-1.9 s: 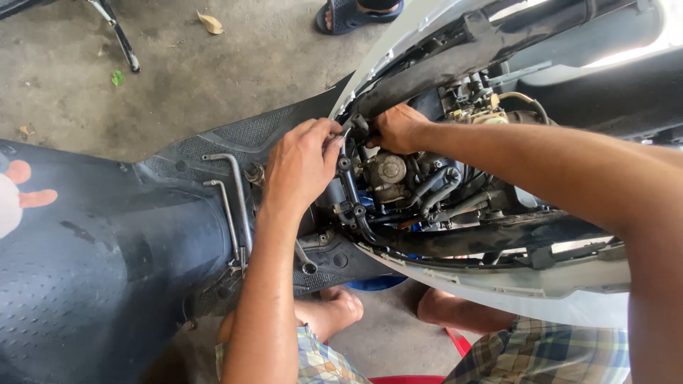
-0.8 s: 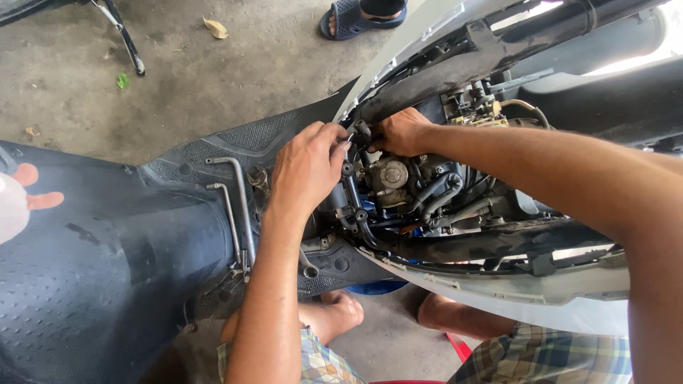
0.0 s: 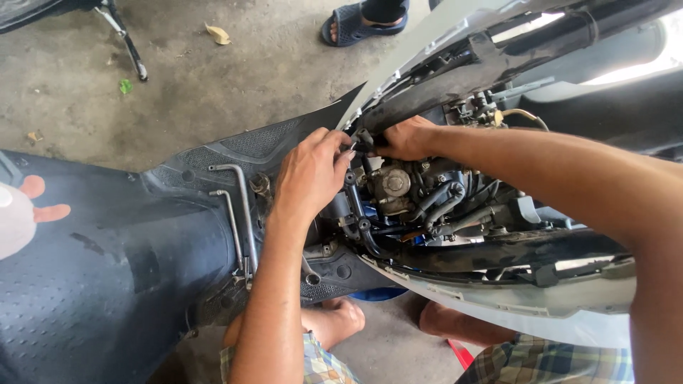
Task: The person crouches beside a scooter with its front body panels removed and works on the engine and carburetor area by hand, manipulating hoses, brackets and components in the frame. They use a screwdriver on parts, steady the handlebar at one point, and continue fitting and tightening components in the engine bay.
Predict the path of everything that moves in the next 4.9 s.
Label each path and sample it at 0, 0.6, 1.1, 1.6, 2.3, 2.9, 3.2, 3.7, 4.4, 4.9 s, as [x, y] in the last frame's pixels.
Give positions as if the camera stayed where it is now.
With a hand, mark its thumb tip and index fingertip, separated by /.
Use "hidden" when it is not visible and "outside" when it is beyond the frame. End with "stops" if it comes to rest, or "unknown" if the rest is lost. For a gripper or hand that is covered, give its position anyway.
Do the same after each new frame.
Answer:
left hand: [350, 154]/[346, 142] [333, 151]/[327, 141] [332, 195]/[346, 181] [252, 167]/[229, 171] [238, 268]/[246, 259] [360, 214]/[357, 202] [350, 166]/[353, 158] [349, 157]/[352, 149] [320, 170]/[322, 159] [355, 179]/[363, 166]
right hand: [370, 156]/[374, 132] [388, 159]/[386, 133] [374, 191]/[374, 170] [379, 226]/[390, 201] [419, 361]/[419, 347] [366, 307]/[378, 299] [373, 317]/[387, 311] [349, 270]/[347, 258] [401, 373]/[387, 346] [409, 188]/[405, 171]

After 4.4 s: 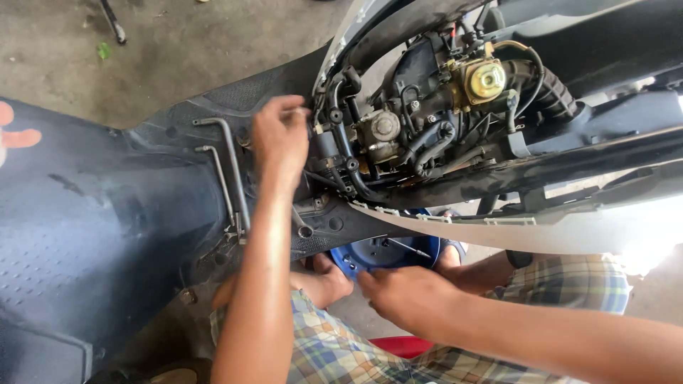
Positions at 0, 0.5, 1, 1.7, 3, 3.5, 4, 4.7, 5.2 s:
left hand: [298, 111]/[300, 102] [339, 132]/[348, 120] [357, 115]/[363, 110] [354, 113]/[357, 108] [341, 130]/[347, 133] [318, 125]/[325, 130] [315, 150]/[314, 126] [309, 153]/[298, 138] [345, 234]/[358, 182]
right hand: [381, 304]/[369, 281] [383, 122]/[380, 106] [373, 102]/[377, 94] [363, 114]/[367, 98] [354, 116]/[356, 89] [372, 160]/[397, 118] [383, 307]/[381, 298] [409, 263]/[413, 254] [400, 275]/[401, 256]

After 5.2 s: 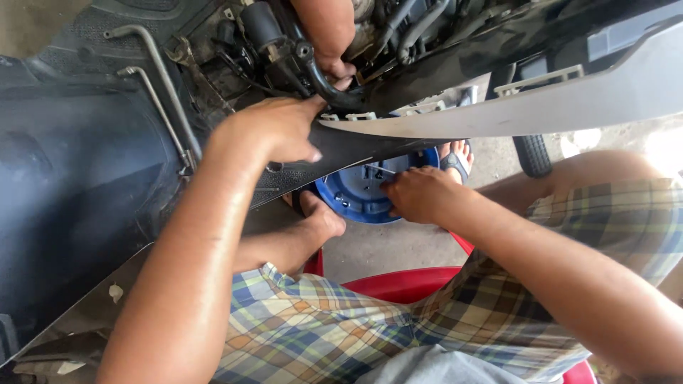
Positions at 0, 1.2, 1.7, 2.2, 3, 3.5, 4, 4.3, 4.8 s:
thin steel screwdriver shaft: hidden hidden hidden hidden [332, 186] [331, 168] [336, 142] [326, 141] [290, 104]
left hand: [314, 161]/[325, 94] [309, 110]/[285, 97] [312, 112]/[287, 96] [304, 108]/[283, 88] [323, 181]/[319, 170] [316, 154]/[317, 142] [339, 152]/[343, 132] [328, 153]/[334, 133] [308, 179]/[312, 169]
right hand: [394, 214]/[393, 194] [367, 132]/[365, 125] [363, 132]/[369, 119] [369, 183]/[368, 182] [346, 205]/[336, 187] [342, 192]/[342, 177] [328, 187]/[339, 184] [330, 182]/[333, 172] [331, 187]/[340, 172]

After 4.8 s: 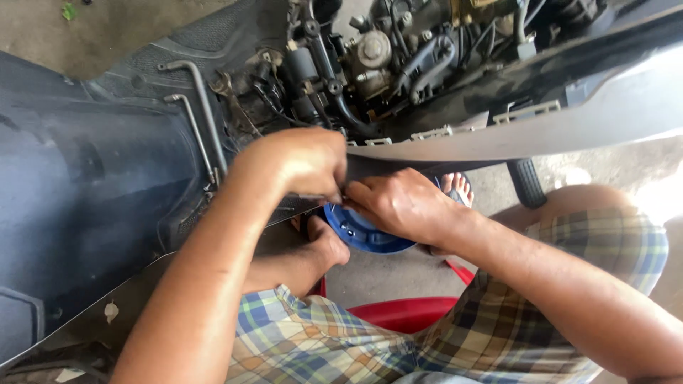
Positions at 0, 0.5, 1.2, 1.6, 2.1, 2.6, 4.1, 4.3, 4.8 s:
thin steel screwdriver shaft: [319, 136] [295, 110] [347, 62] [351, 68] [356, 74] [355, 69] [358, 64] [357, 64] [351, 63]
left hand: [332, 201]/[335, 193] [287, 126]/[286, 135] [328, 99]/[330, 87] [325, 106]/[325, 82] [330, 105]/[330, 89] [324, 73]/[334, 82] [343, 78]/[350, 70] [338, 76]/[343, 64] [348, 76]/[348, 53]
right hand: [352, 210]/[360, 197] [439, 86]/[468, 57] [359, 46]/[362, 18] [359, 52]/[356, 31] [364, 56]/[365, 41] [366, 56]/[370, 46] [367, 45]/[367, 40] [381, 50]/[370, 49] [367, 50]/[369, 40]

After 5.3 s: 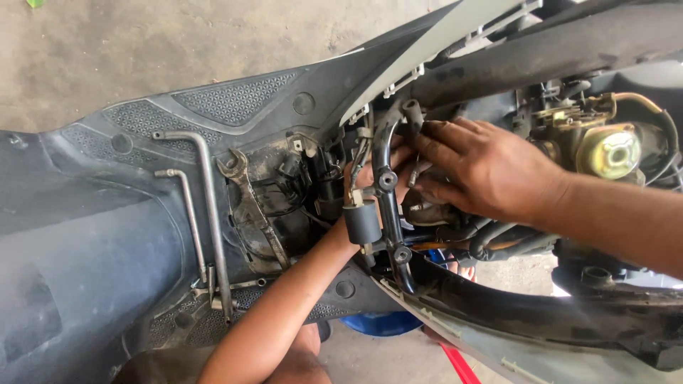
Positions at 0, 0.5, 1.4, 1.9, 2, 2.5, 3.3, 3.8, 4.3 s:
thin steel screwdriver shaft: [415, 173] [427, 166] [450, 153] [464, 150] [459, 147] [419, 151] [437, 164] [478, 115] hidden
left hand: [417, 165]/[416, 146] [402, 152]/[407, 139] [418, 141]/[412, 141] [417, 152]/[415, 147] [406, 161]/[409, 154] [414, 147]/[415, 150] [410, 158]/[413, 146] [409, 158]/[416, 140] [440, 142]/[441, 124]
right hand: [425, 186]/[419, 137] [426, 186]/[416, 155] [463, 177]/[447, 148] [462, 168]/[448, 145] [458, 167]/[444, 142] [454, 174]/[417, 165] [437, 184]/[424, 159] [458, 122]/[450, 132] [462, 116]/[437, 125]

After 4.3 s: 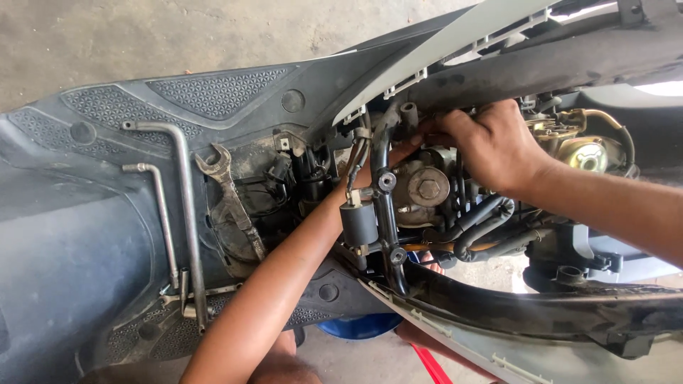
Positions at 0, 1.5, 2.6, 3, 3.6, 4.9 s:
left hand: [418, 142]/[416, 126] [423, 135]/[428, 131] [399, 136]/[416, 124] [396, 139]/[397, 125] [396, 153]/[408, 131] [419, 142]/[409, 147]
right hand: [446, 116]/[420, 125] [461, 133]/[432, 118] [442, 83]/[433, 80] [477, 125]/[465, 100] [495, 90]/[480, 89] [496, 104]/[500, 86]

